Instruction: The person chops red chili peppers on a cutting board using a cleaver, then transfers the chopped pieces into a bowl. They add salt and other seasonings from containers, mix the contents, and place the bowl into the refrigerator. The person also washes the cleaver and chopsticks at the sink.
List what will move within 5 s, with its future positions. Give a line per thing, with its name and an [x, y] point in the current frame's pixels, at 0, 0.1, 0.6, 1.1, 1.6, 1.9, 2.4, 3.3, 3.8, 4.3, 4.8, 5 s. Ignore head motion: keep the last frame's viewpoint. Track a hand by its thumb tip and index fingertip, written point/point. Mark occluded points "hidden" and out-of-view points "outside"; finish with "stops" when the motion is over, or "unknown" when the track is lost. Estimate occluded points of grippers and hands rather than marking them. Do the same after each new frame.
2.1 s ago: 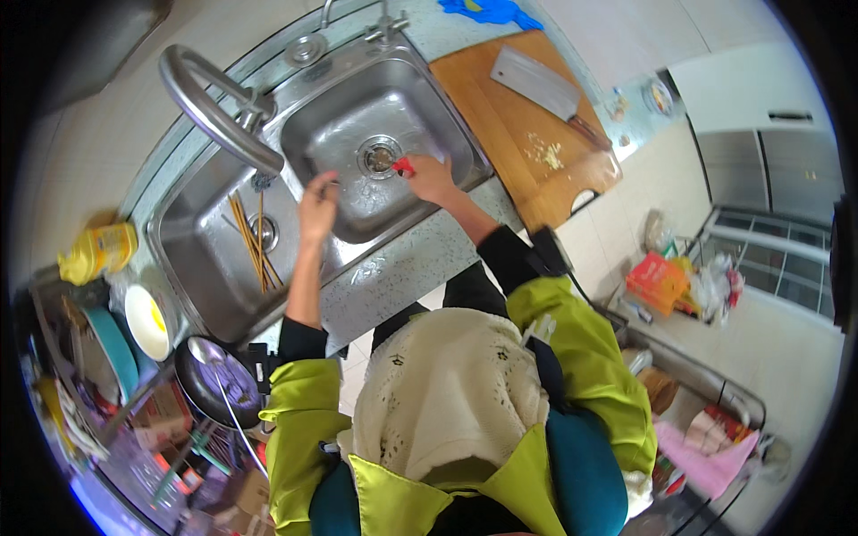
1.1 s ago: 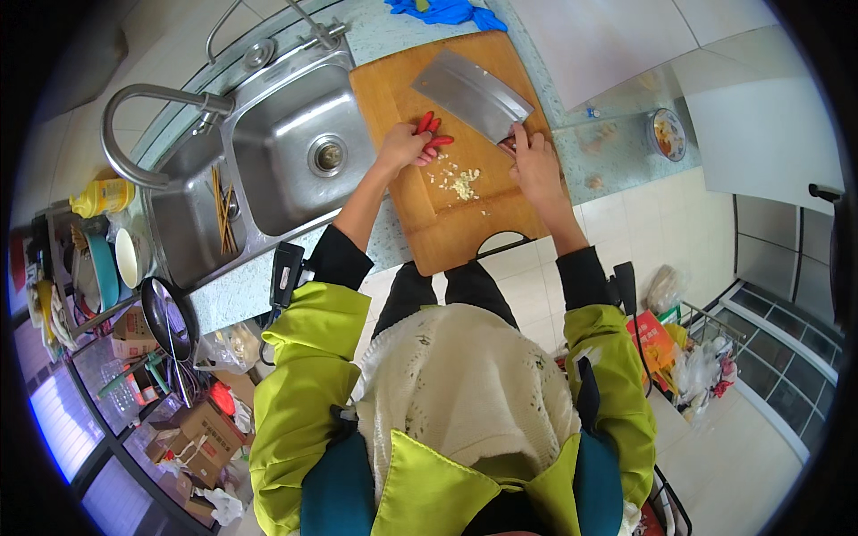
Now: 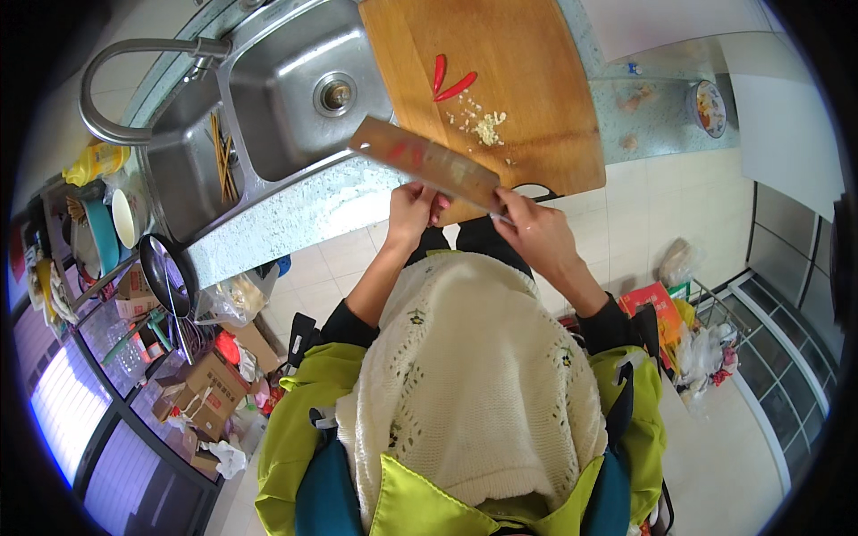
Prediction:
cleaver with wooden handle: [429, 162] [420, 182] [439, 192] [406, 148] [490, 106] [468, 108] [550, 86] [544, 114] [480, 152] [495, 129] [478, 136] [465, 146]
red chili peppers: [449, 80] [449, 80] [449, 80] [449, 80] [449, 80] [449, 80] [449, 80] [449, 80] [397, 85] [469, 142] stops
single red chili pepper: [437, 202] [438, 196] [444, 163] [430, 184] [431, 183] [430, 187] [447, 153] hidden hidden hidden hidden hidden
minced garlic pile: [484, 126] [484, 126] [484, 126] [484, 126] [484, 126] [484, 126] [484, 126] [484, 126] [489, 127] [508, 113] stops
left hand: [433, 182]/[443, 193] [431, 179]/[440, 189] [444, 188]/[436, 178] [428, 193]/[445, 198] [431, 187]/[445, 183] [432, 192]/[436, 183] [435, 162]/[436, 150] [371, 133]/[367, 123] [401, 91]/[397, 82] [470, 158]/[466, 147] [469, 161]/[466, 149] [465, 166]/[467, 152]
right hand: [496, 223]/[503, 192] [489, 233]/[492, 204] [502, 247]/[510, 220] [474, 202]/[485, 188] [516, 191]/[527, 179] [507, 195]/[518, 179] [556, 173]/[560, 174] [551, 198]/[557, 203] [527, 227]/[538, 225] [533, 201]/[543, 195] [524, 206]/[533, 201] [519, 213]/[527, 206]

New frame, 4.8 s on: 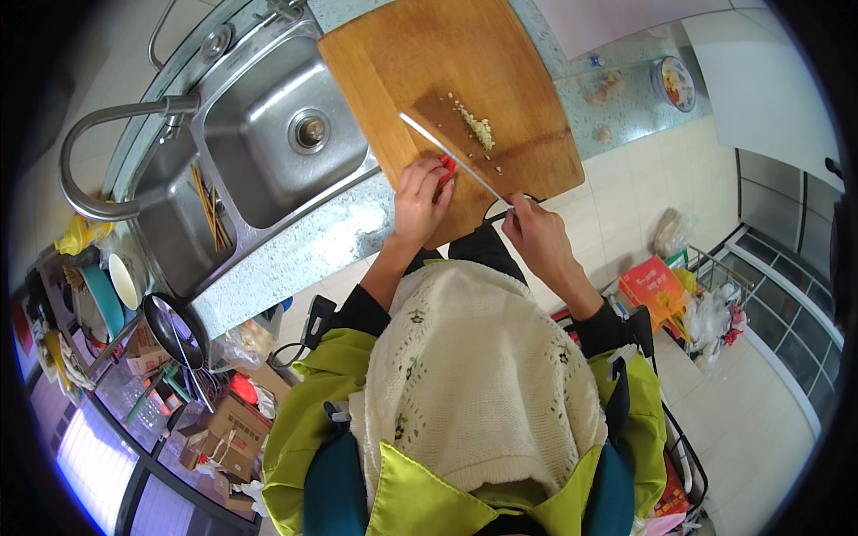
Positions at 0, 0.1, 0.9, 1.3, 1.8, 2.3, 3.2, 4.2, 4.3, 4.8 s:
cleaver with wooden handle: [453, 158] [442, 171] [424, 160] [425, 160] [428, 161] [426, 168] [399, 153] [410, 159] [394, 151] [388, 152]
red chili peppers: [446, 169] [446, 168] [446, 160] [446, 156] [446, 158] [448, 161] [440, 161] [442, 160] [436, 159] [434, 157]
right hand: [508, 217]/[516, 211] [505, 225]/[511, 217] [489, 213]/[495, 204] [488, 210]/[496, 203] [485, 205]/[493, 200] [494, 210]/[502, 205] [471, 193]/[478, 187] [478, 195]/[482, 186] [465, 185]/[473, 178] [460, 185]/[465, 177]

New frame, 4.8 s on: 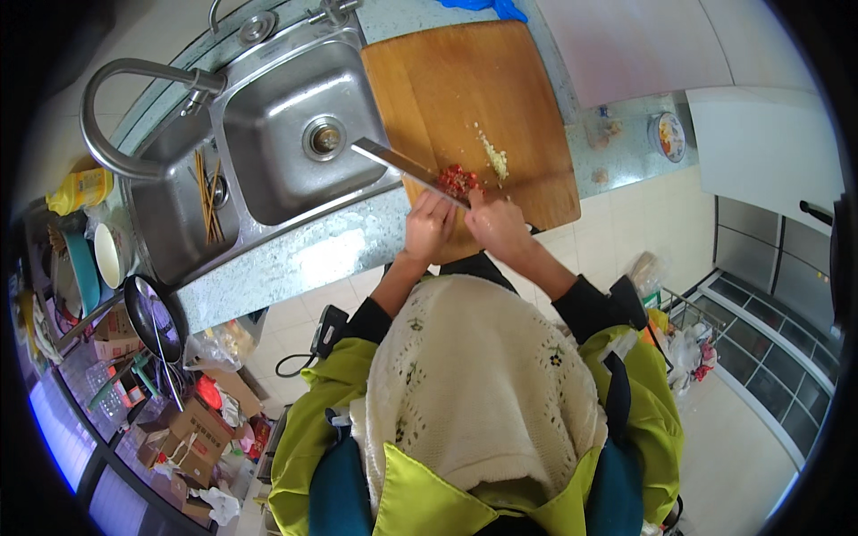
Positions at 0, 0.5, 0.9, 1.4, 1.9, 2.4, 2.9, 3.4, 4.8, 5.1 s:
cleaver with wooden handle: [412, 169] [407, 170] [429, 183] [425, 184] [424, 185] [416, 171] [410, 166] [413, 158] [421, 158] [501, 127]
left hand: [453, 205]/[454, 198] [451, 207]/[450, 201] [449, 205]/[449, 200] [447, 205]/[447, 201] [446, 204]/[447, 201] [446, 202]/[444, 199] [442, 203]/[443, 199] [442, 203]/[442, 200] [398, 173]/[421, 171] [422, 169]/[438, 171]
right hand: [474, 209]/[479, 203] [473, 211]/[480, 205] [486, 220]/[491, 211] [484, 217]/[492, 212] [483, 218]/[491, 213] [474, 209]/[483, 204] [466, 205]/[475, 203] [467, 200]/[475, 198] [469, 223]/[480, 221] [507, 192]/[510, 202]

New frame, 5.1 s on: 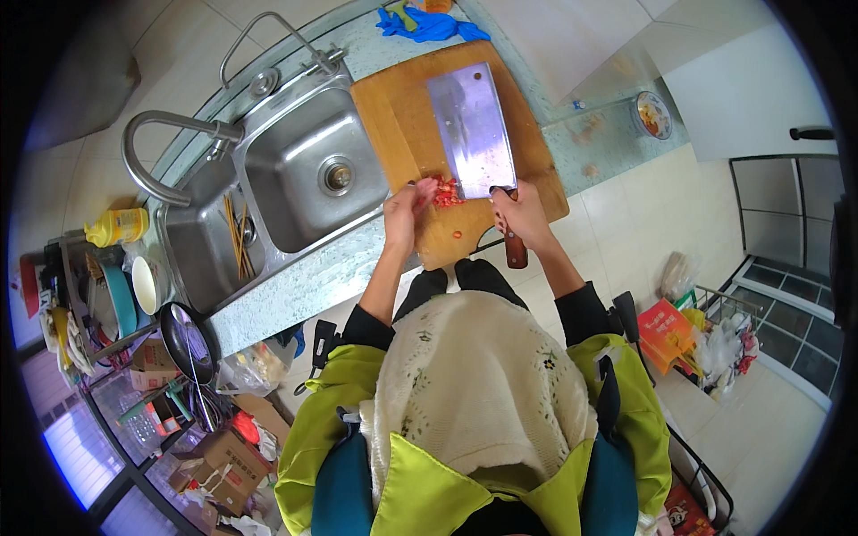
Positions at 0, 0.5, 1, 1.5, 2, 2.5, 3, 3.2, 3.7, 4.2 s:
cleaver with wooden handle: [475, 137] [499, 155] [490, 267] [455, 228] [468, 219] [641, 246] [721, 219] [745, 184] [750, 108] [766, 123]
red chili peppers: [444, 193] [446, 191] [445, 192] [451, 177] [467, 177] [656, 208] [730, 194] [749, 156] [732, 89] [727, 87]
left hand: [416, 188]/[431, 188] [432, 212]/[436, 201] [411, 200]/[413, 188] [442, 189]/[447, 167] [465, 190]/[474, 164] [660, 225]/[670, 205] [736, 203]/[743, 188] [755, 166]/[759, 153] [735, 86]/[734, 79] [733, 81]/[729, 73]
right hand: [491, 195]/[496, 204] [503, 209]/[507, 221] [484, 314]/[482, 326] [434, 272]/[432, 285] [447, 266]/[448, 279] [614, 278]/[613, 290] [705, 239]/[704, 248] [733, 203]/[733, 212] [750, 126]/[751, 130] [770, 148]/[771, 151]

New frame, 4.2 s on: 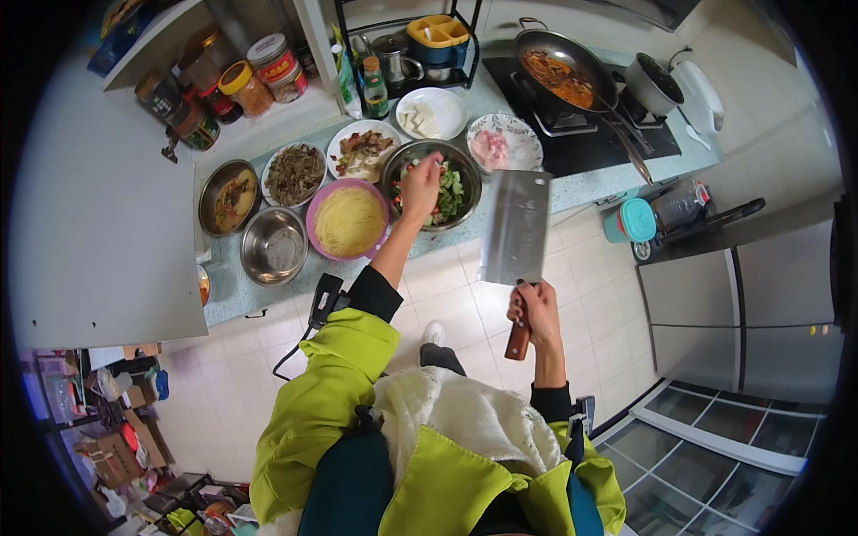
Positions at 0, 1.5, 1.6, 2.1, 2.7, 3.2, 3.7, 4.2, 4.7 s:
cleaver with wooden handle: [516, 230] [101, 331] [95, 322] [78, 301] stops
left hand: [438, 171]/[437, 157] [97, 357]/[95, 353] [91, 332]/[92, 328] [99, 262]/[101, 267] [92, 288]/[96, 281] [83, 294]/[87, 292] [87, 288]/[91, 283] [87, 295]/[92, 295] [85, 288]/[89, 287]
right hand: [518, 284]/[521, 291] [128, 346]/[130, 347] [120, 340]/[122, 340] [97, 322]/[98, 322] [96, 314]/[98, 315] [98, 325]/[97, 315] stops

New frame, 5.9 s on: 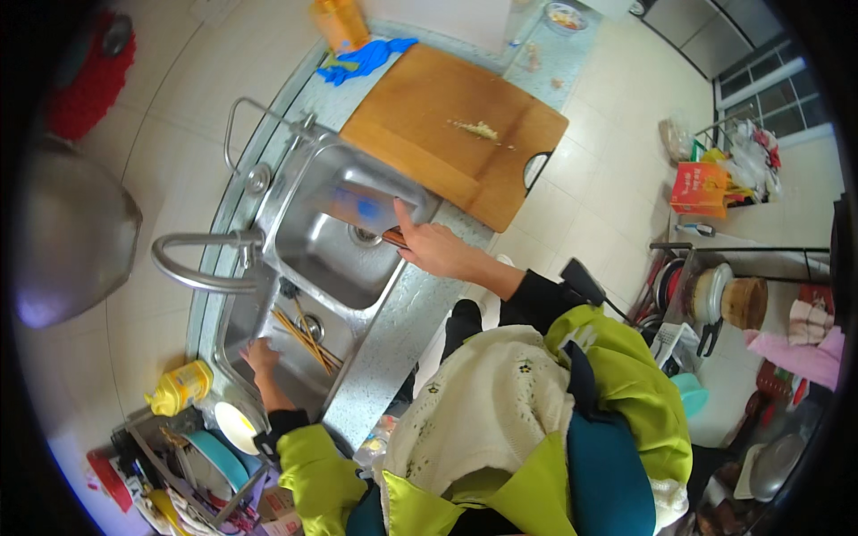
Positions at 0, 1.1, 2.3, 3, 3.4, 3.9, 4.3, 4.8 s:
cleaver with wooden handle: [359, 210] [493, 55] hidden hidden hidden hidden hidden hidden
left hand: [243, 324]/[253, 312] [599, 143]/[597, 124] [626, 58]/[622, 58] outside outside outside outside outside
right hand: [402, 244]/[399, 224] [597, 113]/[595, 107] outside outside outside outside outside outside

